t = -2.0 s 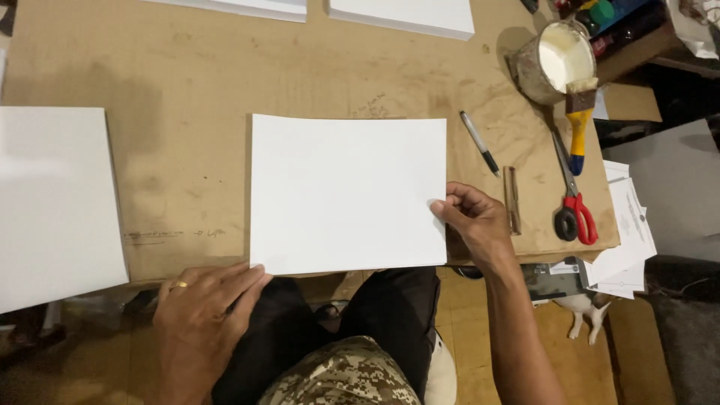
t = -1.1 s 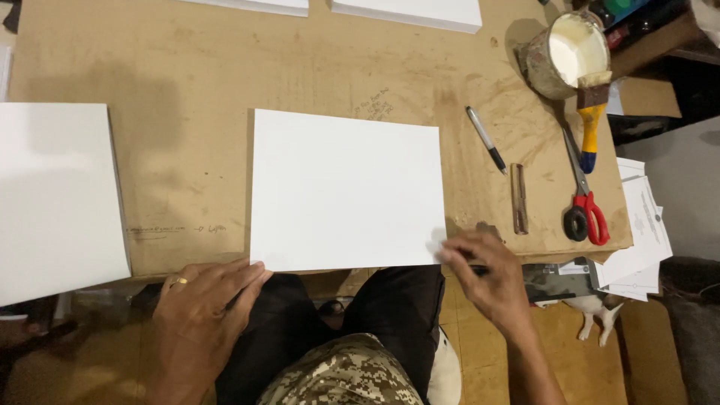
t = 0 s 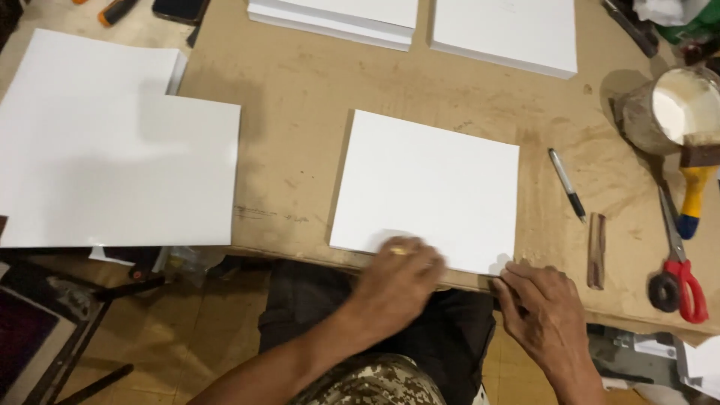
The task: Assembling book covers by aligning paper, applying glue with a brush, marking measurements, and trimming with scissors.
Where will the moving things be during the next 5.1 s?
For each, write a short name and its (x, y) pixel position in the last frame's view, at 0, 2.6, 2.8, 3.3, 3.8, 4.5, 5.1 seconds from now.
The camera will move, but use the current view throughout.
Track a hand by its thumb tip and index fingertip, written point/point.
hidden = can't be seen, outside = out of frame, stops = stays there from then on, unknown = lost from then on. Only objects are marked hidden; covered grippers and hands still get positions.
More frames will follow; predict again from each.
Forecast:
flat wooden folding stick: (596, 251) (609, 287) (580, 300) (381, 252) (506, 281) (538, 299) (347, 294)
left hand: (416, 272)/(433, 265) outside (415, 274)/(444, 262) (384, 202)/(391, 174) (382, 200)/(393, 172) (383, 207)/(388, 172) (375, 213)/(382, 175)
right hand: (496, 288)/(500, 274) (586, 298)/(575, 274) (565, 317)/(591, 283) (387, 290)/(395, 245) (496, 300)/(517, 270) (523, 315)/(547, 288) (355, 311)/(354, 265)

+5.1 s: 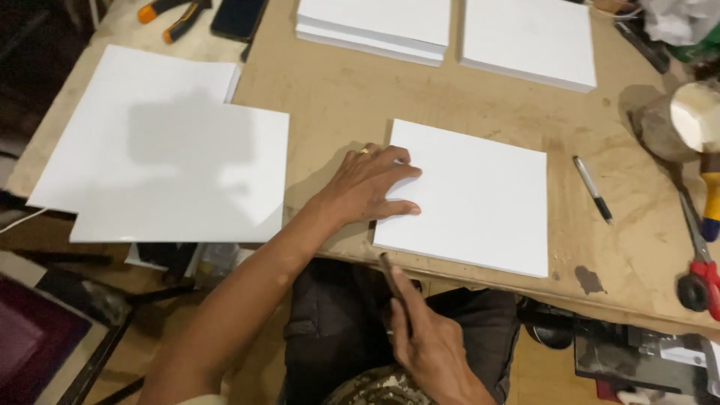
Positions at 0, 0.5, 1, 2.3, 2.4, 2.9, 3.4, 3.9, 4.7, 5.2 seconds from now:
thick white paper block: (465, 198) (465, 198) (465, 198) (465, 198) (465, 198) (465, 198) (465, 198) (465, 198) (447, 220) (446, 222)
folded white endpaper sheet: (465, 196) (465, 196) (465, 196) (465, 196) (465, 196) (465, 196) (465, 196) (465, 196) (445, 217) (445, 220)
flat wooden folding stick: (395, 286) (468, 265) (431, 255) (591, 302) (632, 298) (634, 252) stops
silver and black pen: (592, 189) (592, 189) (592, 189) (592, 189) (592, 189) (592, 189) (592, 189) (596, 183) (522, 212) (479, 210)
left hand: (415, 212)/(419, 178) (390, 248)/(410, 175) (386, 252)/(412, 173) (380, 256)/(404, 178) (382, 254)/(402, 183) (399, 249)/(402, 242) (398, 253)/(401, 244) (523, 228)/(513, 181) (483, 356)/(497, 281) (447, 306)/(473, 291)
right hand: (398, 305)/(399, 260) (469, 293)/(477, 252) (445, 290)/(451, 249) (581, 313)/(601, 281) (622, 303)/(639, 279) (444, 268)/(432, 245) (537, 283)/(522, 270) (602, 209)/(615, 183) (497, 212)/(487, 210) (457, 213)/(449, 215)

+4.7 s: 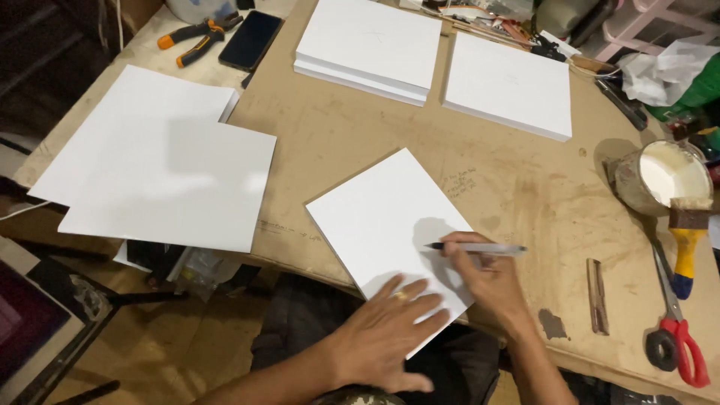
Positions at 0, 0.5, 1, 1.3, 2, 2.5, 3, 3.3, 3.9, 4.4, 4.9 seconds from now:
thick white paper block: (405, 247) (404, 249) (407, 243) (499, 219) (387, 251) (386, 250) (380, 254) (377, 256) (408, 278) (425, 287) (427, 291)
silver and black pen: (477, 246) (437, 241) (573, 235) (567, 252) stops
red and black scissors: (672, 316) (672, 316) (672, 316) (672, 316) (672, 316) (672, 316) (672, 316) (673, 327) outside outside outside
left hand: (428, 388)/(449, 313) (398, 333)/(423, 320) (422, 298)/(441, 301) (444, 201)/(436, 178) (354, 148)/(336, 133) (390, 394)/(397, 363) (393, 336)/(386, 313) (391, 344)/(373, 312) (431, 360)/(421, 341) (446, 383)/(439, 374) (446, 391)/(436, 385)
right hand: (454, 245)/(446, 242) (417, 242)/(411, 243) (571, 244)/(575, 251) (557, 273)/(558, 244) (444, 360)/(423, 354) (678, 380)/(667, 370) outside (677, 356)/(676, 357) outside outside outside

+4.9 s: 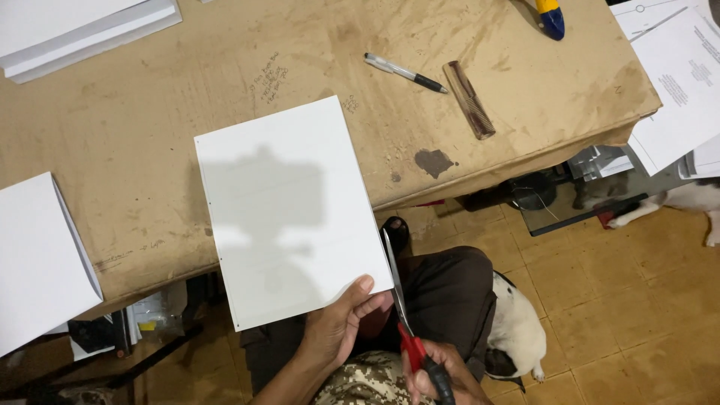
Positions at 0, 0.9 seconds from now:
right hand: (419, 369)/(406, 377) (408, 379)/(411, 376)

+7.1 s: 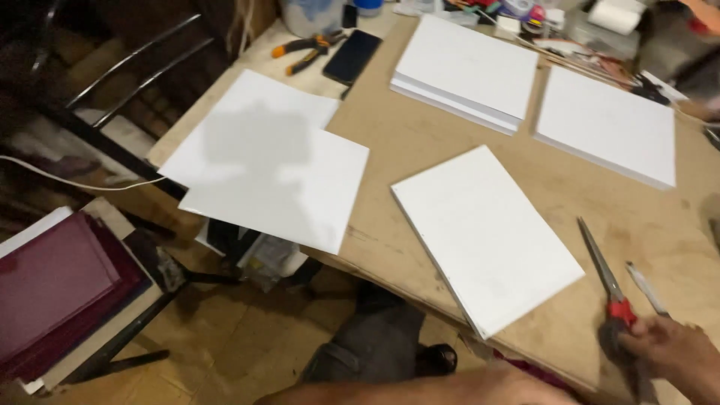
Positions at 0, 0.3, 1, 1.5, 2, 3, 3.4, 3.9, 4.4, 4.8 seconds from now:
thick white paper block: (486, 236) (486, 236) (467, 230) (476, 231) stops
folded white paper sheet: (279, 183) (279, 183) (277, 149) (330, 87) (719, 188) (647, 197) (510, 207) (498, 213) (496, 215) (482, 219)
red and black scissors: (615, 298) (604, 286) stops
left hand: outside/(563, 399) (297, 263)/(322, 207) (272, 181)/(280, 157) (276, 106)/(215, 76) (463, 306)/(462, 229) (395, 252)/(400, 242) (387, 261)/(382, 219) (393, 256)/(394, 236) (393, 253)/(394, 240) (392, 257)/(398, 250)
right hand: (618, 337)/(633, 343) (594, 295)/(601, 305) (436, 175)/(453, 152) (449, 201)/(471, 163) outside/(712, 264) (673, 259)/(667, 246) (568, 228)/(573, 232) (556, 231)/(579, 257) (552, 230)/(579, 259) (554, 235)/(557, 227)

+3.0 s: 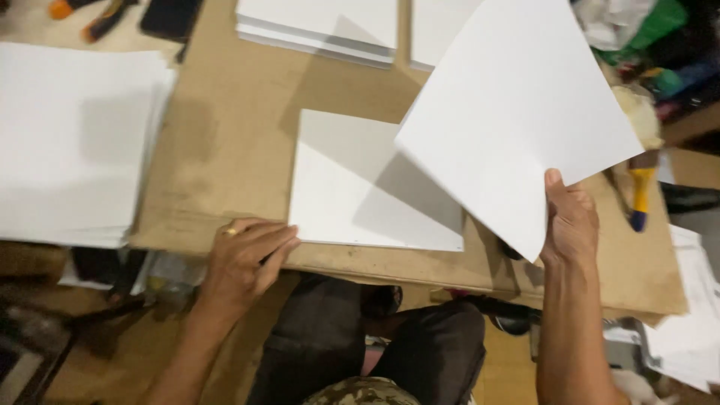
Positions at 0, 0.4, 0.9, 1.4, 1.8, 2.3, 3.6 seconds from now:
folded white paper sheet: (518, 118) (404, 156) (393, 169) (391, 171) (379, 178) stops
left hand: (297, 243)/(298, 232) (293, 254)/(274, 209) (298, 247)/(291, 227) (297, 243)/(293, 230) (297, 248)/(302, 239) (297, 248)/(295, 238) (360, 264)/(375, 247)
right hand: (546, 173)/(541, 159) (459, 165)/(465, 167) (451, 169)/(474, 189) (447, 169)/(475, 192) (450, 173)/(451, 164) (449, 187)/(455, 167) (452, 259)/(456, 250)

